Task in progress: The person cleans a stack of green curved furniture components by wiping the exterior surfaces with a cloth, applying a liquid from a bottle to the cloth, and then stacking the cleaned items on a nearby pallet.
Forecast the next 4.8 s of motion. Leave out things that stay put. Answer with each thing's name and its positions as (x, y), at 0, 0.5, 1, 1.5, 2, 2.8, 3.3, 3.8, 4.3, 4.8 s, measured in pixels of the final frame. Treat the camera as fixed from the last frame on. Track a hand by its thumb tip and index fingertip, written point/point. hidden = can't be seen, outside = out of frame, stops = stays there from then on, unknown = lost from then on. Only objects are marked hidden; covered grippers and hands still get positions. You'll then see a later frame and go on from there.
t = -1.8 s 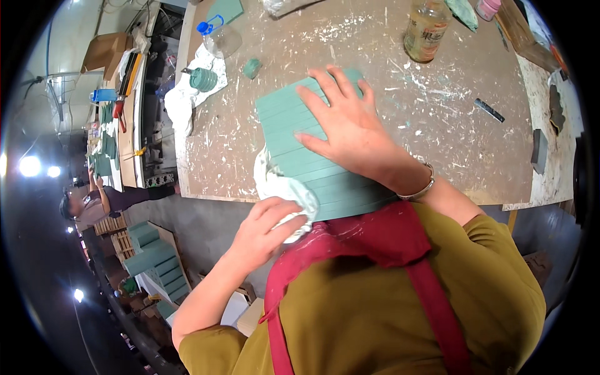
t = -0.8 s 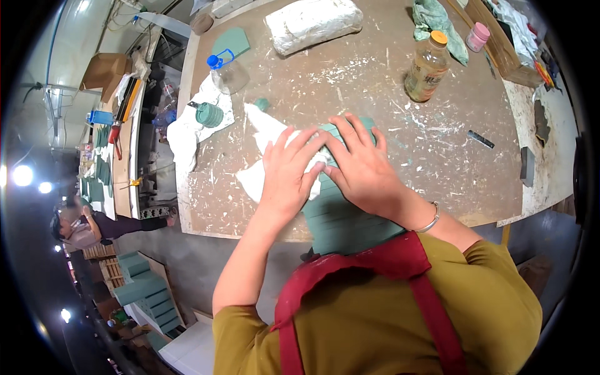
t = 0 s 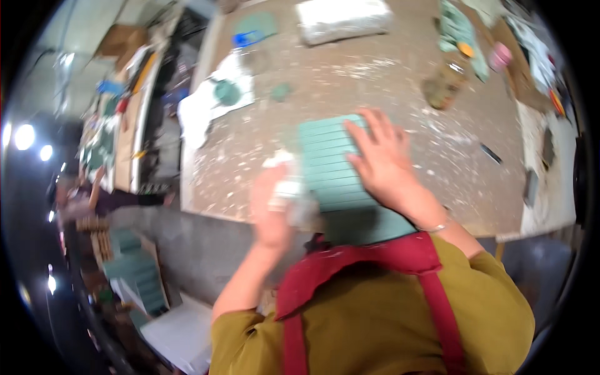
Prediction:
stack of green arched panels: (345, 178) (354, 178) (359, 171) (370, 165) (364, 174) (367, 181) (364, 178) (368, 158) (380, 150) (382, 156)
crumpled white wiping cloth: (289, 186) (303, 86) (349, 64) stops
left hand: (293, 196)/(287, 172) (302, 94)/(270, 57) (321, 120)/(331, 109) (317, 123)/(328, 116) (305, 139)/(334, 133) (374, 141)/(365, 121) (367, 131)/(356, 119) (353, 100)/(339, 94) (358, 119)/(343, 113) (361, 128)/(348, 120)
right hand: (355, 155)/(353, 126) (366, 148)/(362, 118) (371, 141)/(365, 111) (389, 110)/(382, 99) (382, 119)/(377, 108) (442, 214)/(438, 217) (382, 225)/(381, 217) (395, 200)/(394, 207) (429, 175)/(436, 154) (435, 172)/(431, 151)

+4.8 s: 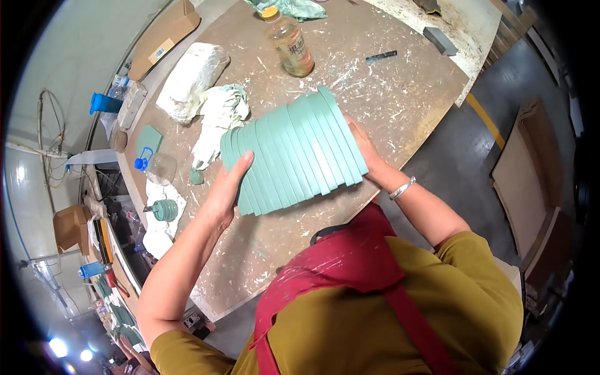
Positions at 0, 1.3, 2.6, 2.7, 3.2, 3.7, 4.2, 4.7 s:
stack of green arched panels: (294, 152) (228, 172) (218, 180) (220, 184) (253, 244) (274, 330) outside outside
left hand: (251, 151)/(249, 154) (211, 191)/(214, 180) (204, 189)/(215, 182) (208, 191)/(219, 184) (250, 265)/(258, 254) (281, 356)/(281, 341) outside outside
right hand: (345, 117)/(329, 107) (205, 174)/(204, 132) (246, 151)/(234, 161) (245, 153)/(232, 163) (250, 213)/(258, 213) (260, 310)/(270, 310) (257, 372)/(260, 368) outside

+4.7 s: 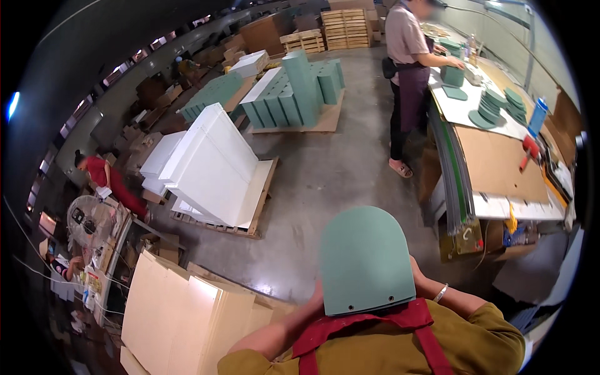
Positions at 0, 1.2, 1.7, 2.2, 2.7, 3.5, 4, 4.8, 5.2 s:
stack of green arched panels: (367, 262) (336, 81) (339, 54) (351, 40) (361, 32) (358, 24) (348, 22) (316, 27) (297, 31)
left hand: (348, 278)/(350, 275) (330, 106)/(329, 109) (333, 64)/(337, 72) (347, 47)/(353, 52) (359, 39)/(363, 43) (354, 29)/(357, 32) (343, 26)/(346, 28) (315, 35)/(317, 36) (298, 39)/(299, 40)
right hand: (399, 241)/(382, 252) (353, 88)/(349, 94) (360, 70)/(357, 75) (373, 57)/(371, 62) (381, 46)/(379, 50) (375, 32)/(374, 36) (360, 27)/(360, 31) (319, 28)/(320, 32) (297, 32)/(297, 36)

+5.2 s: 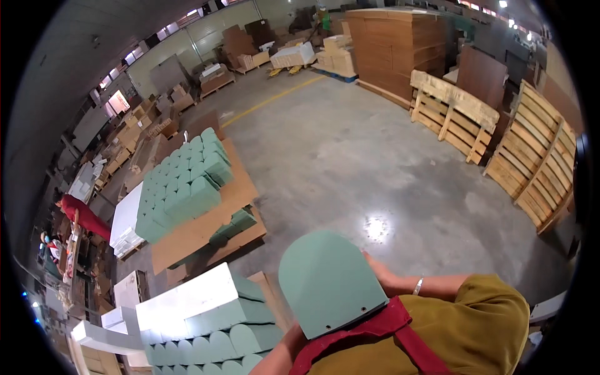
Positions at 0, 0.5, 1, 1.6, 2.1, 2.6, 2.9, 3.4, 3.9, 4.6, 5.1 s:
stack of green arched panels: (330, 283) (249, 189) (215, 148) (204, 164) (216, 179) (211, 176) (210, 177) stops
small bunch of green arched panels: hidden hidden hidden hidden hidden hidden hidden hidden (220, 185) (198, 192) (200, 193)
left hand: (319, 293)/(330, 293) (249, 225)/(260, 227) (219, 171)/(229, 171) (209, 183)/(218, 183) (223, 201)/(229, 202) (220, 204)/(227, 201) (217, 202)/(222, 199) (216, 206)/(221, 206) (212, 192)/(217, 196) (190, 197)/(190, 207) (190, 202)/(193, 208)
right hand: (361, 248)/(347, 262) (280, 182)/(277, 197) (249, 159)/(253, 170) (233, 175)/(234, 183) (236, 185)/(235, 190) (235, 185)/(235, 188) (232, 188)/(232, 192) (230, 178)/(233, 184) (222, 180)/(226, 181) (203, 185)/(208, 187) (202, 188)/(208, 189)

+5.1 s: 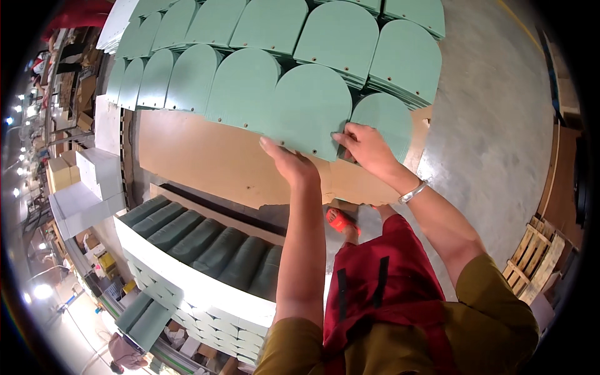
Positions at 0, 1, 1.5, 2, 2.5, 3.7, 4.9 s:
stack of green arched panels: (384, 122) (384, 122) (379, 134) (375, 133) stops
left hand: (264, 141)/(267, 136) (254, 109)/(232, 97) (272, 128)/(288, 115) (284, 138)/(296, 133) (301, 257)/(303, 254) (328, 325)/(325, 321) (330, 156)/(316, 132)
right hand: (335, 136)/(348, 146) (369, 199)/(368, 187) (392, 150)/(403, 136) (397, 156)/(403, 144) (424, 266)/(426, 269) (405, 168)/(404, 171) (349, 87)/(350, 94)

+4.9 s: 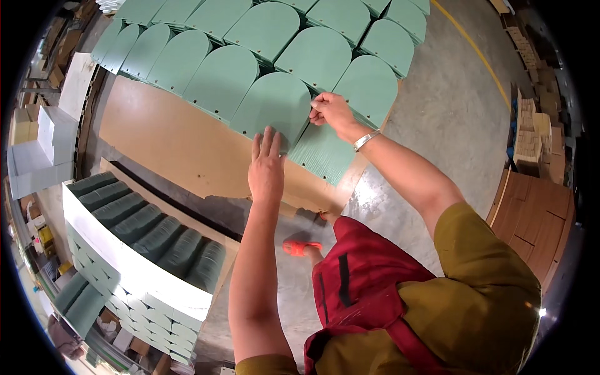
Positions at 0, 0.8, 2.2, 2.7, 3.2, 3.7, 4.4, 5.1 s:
left hand: (283, 156)/(276, 133) (280, 157)/(276, 135) (302, 288)/(300, 287) unknown
right hand: (312, 102)/(312, 108) (322, 176)/(322, 181) (357, 254)/(358, 251) (316, 286)/(316, 283) (260, 307)/(263, 307) (218, 354)/(218, 353) (214, 364)/(215, 363) outside

